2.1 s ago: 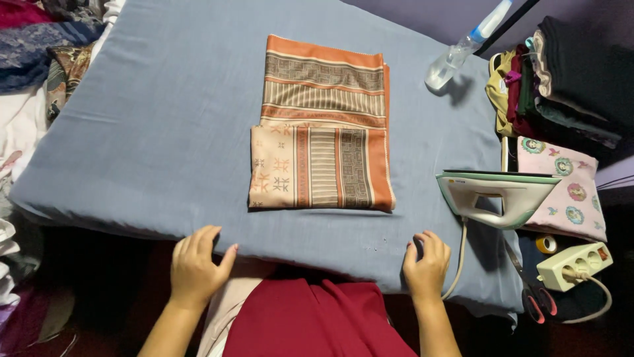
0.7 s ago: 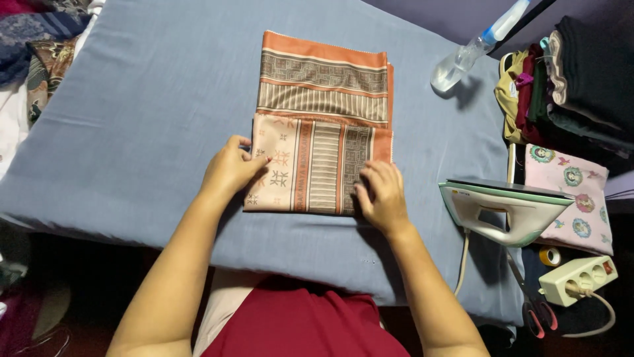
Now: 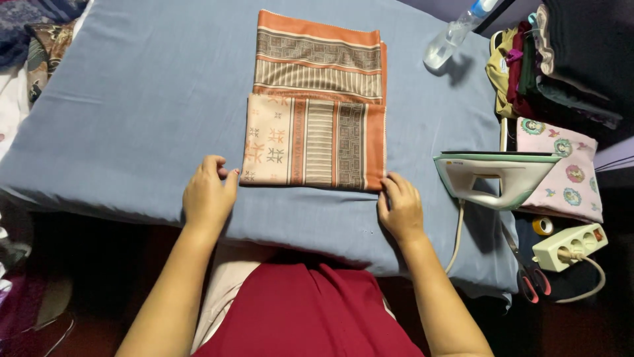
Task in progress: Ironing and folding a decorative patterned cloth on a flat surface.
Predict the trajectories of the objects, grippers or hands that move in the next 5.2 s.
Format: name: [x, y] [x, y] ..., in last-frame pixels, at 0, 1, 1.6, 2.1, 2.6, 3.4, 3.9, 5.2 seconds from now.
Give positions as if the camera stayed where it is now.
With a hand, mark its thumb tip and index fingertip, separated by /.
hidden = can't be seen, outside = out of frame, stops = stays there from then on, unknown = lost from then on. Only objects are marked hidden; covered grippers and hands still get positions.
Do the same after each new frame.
orange patterned cloth: [317, 100] [317, 100] [317, 100] [317, 100] [315, 98] [317, 130] [314, 128] [315, 136]
left hand: [238, 172]/[226, 165] [338, 247]/[354, 231] [339, 247]/[354, 230] [346, 258]/[357, 231] [277, 169]/[283, 152] [257, 210]/[272, 179] [325, 210]/[321, 169] [278, 101]/[262, 71]
right hand: [380, 197]/[380, 182] [370, 257]/[384, 240] [370, 255]/[384, 240] [374, 261]/[391, 240] [362, 202]/[358, 179] [375, 226]/[367, 203] [329, 170]/[342, 145] [380, 105]/[388, 110]

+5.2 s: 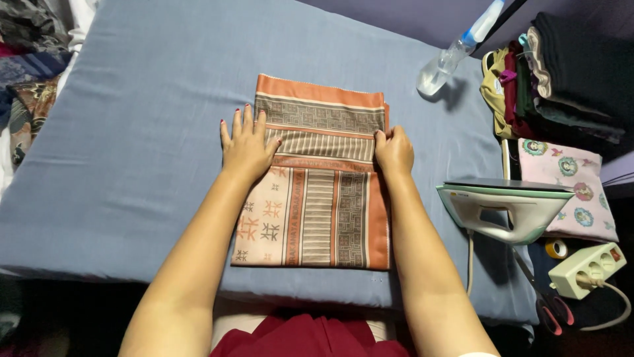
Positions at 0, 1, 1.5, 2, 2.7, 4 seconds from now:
orange patterned cloth: [317, 170] [317, 168] [316, 173] [313, 177] [311, 186] [308, 194]
left hand: [278, 141]/[260, 112] [254, 176]/[247, 173] [251, 229]/[244, 227] [240, 244]/[234, 245] [236, 259]/[229, 250] [320, 255]/[310, 222]
right hand: [380, 133]/[389, 137] [377, 180]/[373, 174] [376, 224]/[374, 221] [378, 253]/[375, 251] [382, 264]/[383, 257] [478, 241]/[512, 240]

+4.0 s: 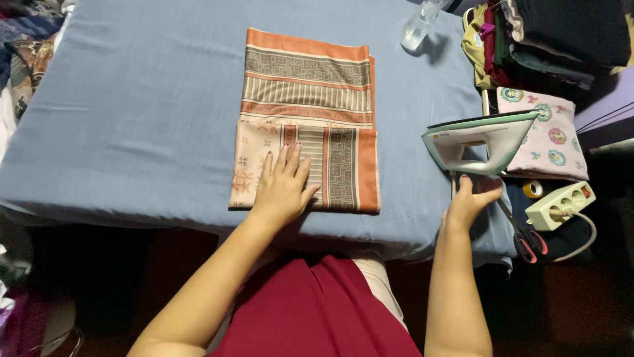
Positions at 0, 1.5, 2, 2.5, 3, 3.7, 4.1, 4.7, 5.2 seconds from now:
orange patterned cloth: [307, 121] [307, 121] [307, 121] [307, 121] [307, 121] [307, 121] [307, 121] [307, 121] [308, 134]
white and green iron: [478, 143] [387, 176] [255, 187] [340, 179] [405, 134] [407, 99] [466, 67] [463, 111] [463, 111]
left hand: [315, 186]/[305, 156] [267, 148]/[258, 122] [120, 143]/[127, 118] [291, 157]/[276, 127] [307, 163]/[285, 129] [325, 180]/[307, 143] [345, 184]/[331, 144] [280, 86]/[249, 60] [255, 59]/[237, 44]
right hand: [464, 177]/[495, 173] [397, 156]/[415, 142] [250, 161]/[261, 139] [343, 162]/[360, 137] [412, 118]/[424, 97] [415, 78]/[430, 61] [472, 83]/[491, 77] [443, 162]/[453, 160] [364, 80]/[383, 74]

